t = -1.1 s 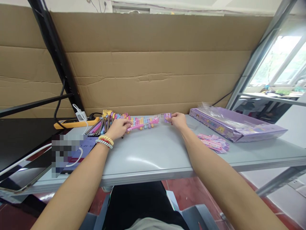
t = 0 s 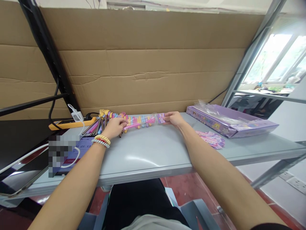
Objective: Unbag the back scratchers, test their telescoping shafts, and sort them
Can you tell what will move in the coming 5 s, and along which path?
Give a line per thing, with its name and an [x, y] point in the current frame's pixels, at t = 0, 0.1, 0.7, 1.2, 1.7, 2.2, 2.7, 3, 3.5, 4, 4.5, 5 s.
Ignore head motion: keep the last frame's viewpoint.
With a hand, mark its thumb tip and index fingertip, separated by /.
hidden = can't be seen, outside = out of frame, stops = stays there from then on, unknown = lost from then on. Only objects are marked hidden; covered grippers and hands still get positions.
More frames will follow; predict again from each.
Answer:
pink back scratcher in clear bag: [145, 122] [145, 122] [145, 123] [146, 125] [148, 126] [149, 123] [144, 117] [142, 122] [136, 116] [128, 114] [163, 124] [185, 112]
left hand: [126, 124]/[128, 125] [126, 124]/[128, 125] [129, 126]/[131, 126] [135, 131]/[131, 133] [135, 131]/[132, 133] [134, 130]/[132, 130] [139, 127]/[132, 127] [141, 133]/[134, 131] [143, 128]/[139, 124] [140, 129]/[136, 126] [139, 136]/[142, 132] [140, 119]/[137, 117]
right hand: [162, 119]/[163, 116] [162, 120]/[163, 117] [161, 120]/[163, 118] [163, 120]/[163, 118] [162, 118]/[163, 117] [162, 111]/[166, 110] [139, 130]/[140, 124] [139, 136]/[139, 129] [140, 126]/[143, 117] [137, 132]/[137, 128] [146, 141]/[135, 137] [168, 113]/[160, 110]

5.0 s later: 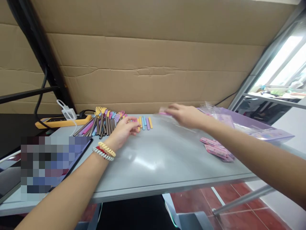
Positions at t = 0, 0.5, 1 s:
pink back scratcher in clear bag: [194, 117] [202, 120] hidden
left hand: [142, 124]/[138, 120] [145, 135]/[146, 130] [141, 136]/[144, 132]
right hand: [174, 116]/[164, 113] [187, 119]/[185, 115] [175, 117]/[177, 115]

